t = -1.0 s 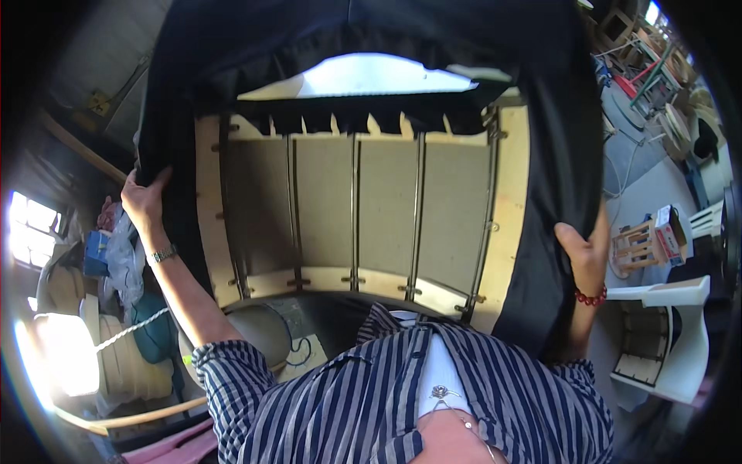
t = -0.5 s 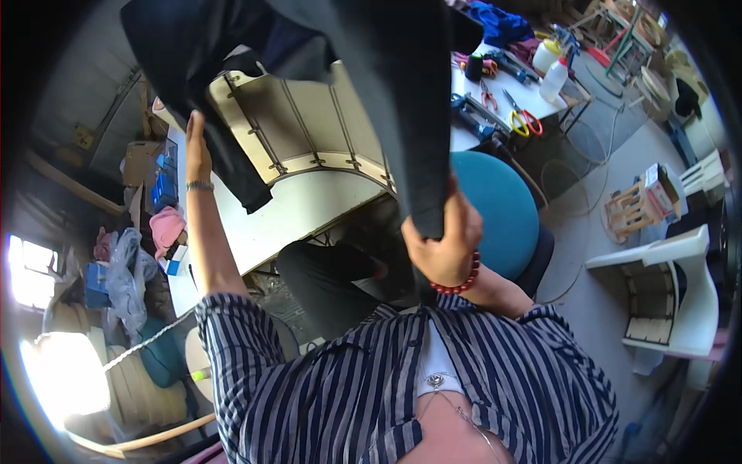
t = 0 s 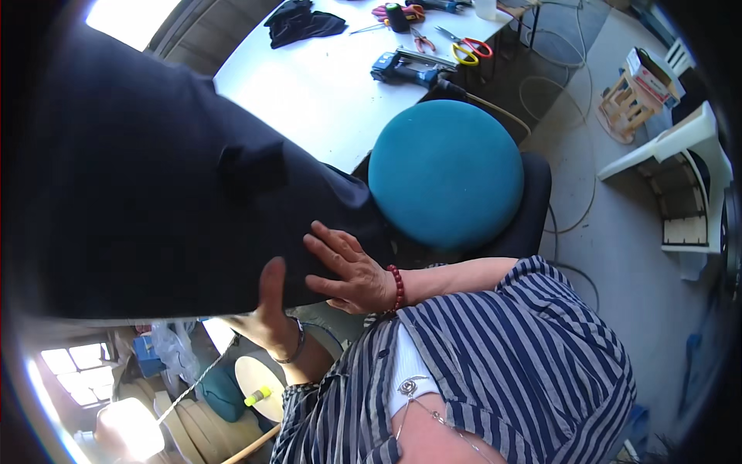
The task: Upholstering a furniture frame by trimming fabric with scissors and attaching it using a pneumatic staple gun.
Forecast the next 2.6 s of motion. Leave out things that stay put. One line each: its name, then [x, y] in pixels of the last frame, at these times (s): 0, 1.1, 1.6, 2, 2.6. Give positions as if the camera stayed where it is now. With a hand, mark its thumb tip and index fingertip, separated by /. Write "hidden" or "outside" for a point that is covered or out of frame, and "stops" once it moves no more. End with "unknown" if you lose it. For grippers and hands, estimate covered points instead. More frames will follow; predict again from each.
curved wooden chair frame covered in black fabric: [185, 191] [164, 248] [200, 231] [214, 217] [218, 229]
round teal seat cushion: [446, 174] [446, 174] [452, 174] [445, 178] [468, 153]
left hand: [272, 281]/[200, 250] [244, 329]/[213, 297] [215, 335]/[200, 310] [215, 310]/[206, 291] [232, 299]/[217, 283]
right hand: [327, 294]/[310, 278] [328, 242]/[319, 215] [501, 153]/[516, 142] [496, 151]/[488, 152] [520, 117]/[512, 125]

